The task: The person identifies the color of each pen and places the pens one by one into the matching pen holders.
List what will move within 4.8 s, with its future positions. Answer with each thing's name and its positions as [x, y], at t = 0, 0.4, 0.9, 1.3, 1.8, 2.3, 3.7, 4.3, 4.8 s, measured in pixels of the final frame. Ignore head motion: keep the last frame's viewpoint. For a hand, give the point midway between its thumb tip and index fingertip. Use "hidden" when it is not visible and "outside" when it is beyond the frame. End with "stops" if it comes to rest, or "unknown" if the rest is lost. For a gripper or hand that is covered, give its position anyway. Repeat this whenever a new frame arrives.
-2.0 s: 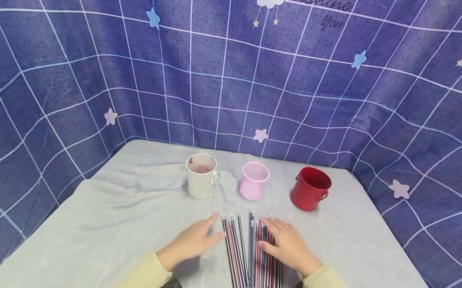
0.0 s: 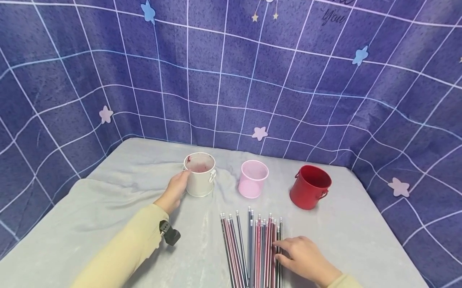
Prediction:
red striped pencil: [273, 253] [273, 253] [273, 253] [273, 253] [272, 251] [274, 252] [276, 248] [279, 245] [281, 243]
right hand: [270, 249] [270, 249] [272, 244] [274, 243] [272, 243] [273, 239] [273, 235] [278, 228] [279, 225]

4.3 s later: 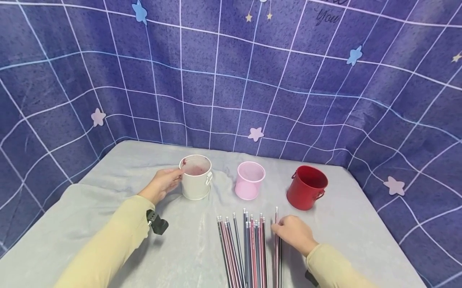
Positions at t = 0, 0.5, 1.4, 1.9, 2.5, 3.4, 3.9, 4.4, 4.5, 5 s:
red striped pencil: [276, 247] [279, 245] [280, 237] [280, 226] [279, 215] [286, 200] [296, 190] [312, 178] [314, 176] [324, 159]
right hand: [275, 230] [276, 227] [279, 222] [277, 214] [276, 206] [284, 197] [295, 186] [315, 174] [316, 172] [323, 157]

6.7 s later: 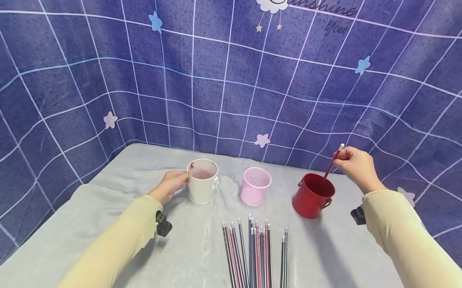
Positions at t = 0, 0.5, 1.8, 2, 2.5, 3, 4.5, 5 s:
red striped pencil: [331, 166] [326, 170] [319, 181] [318, 182] [315, 183] [314, 183] [308, 186] [308, 178]
right hand: [330, 160] [323, 167] [314, 182] [314, 184] [311, 185] [309, 187] stops

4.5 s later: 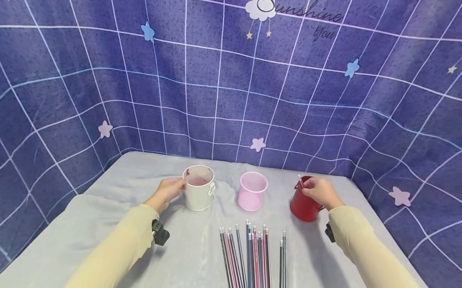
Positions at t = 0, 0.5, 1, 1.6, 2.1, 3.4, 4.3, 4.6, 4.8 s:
red striped pencil: [303, 188] [303, 180] [302, 176] stops
red striped pencil: [265, 258] [265, 258] [265, 258] [265, 258] [265, 258] [266, 260] [271, 248] [270, 240] [270, 234]
right hand: [299, 191] [302, 190] [304, 191] [293, 198] [271, 223] [263, 241] [266, 229] [263, 220] [265, 215]

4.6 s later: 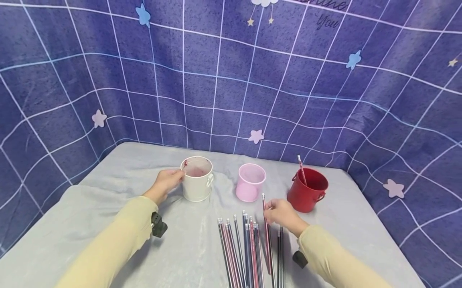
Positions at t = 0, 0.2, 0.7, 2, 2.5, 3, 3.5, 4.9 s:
red striped pencil: [267, 234] [267, 227] [269, 212] [284, 194] [292, 189] [305, 180] [316, 170] [334, 173]
right hand: [261, 214] [263, 208] [265, 197] [283, 186] [291, 181] [304, 173] [316, 164] [337, 169]

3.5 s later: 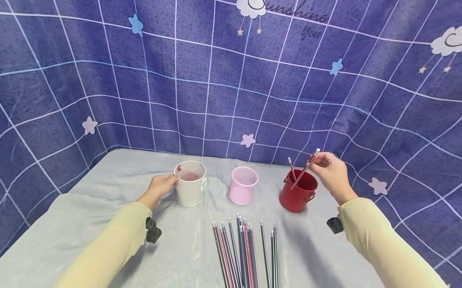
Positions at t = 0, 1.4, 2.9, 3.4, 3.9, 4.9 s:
red striped pencil: [305, 170] [322, 172] [312, 178] [310, 181] stops
right hand: [305, 164] [324, 169] [309, 177] [306, 182] [306, 185] [306, 187]

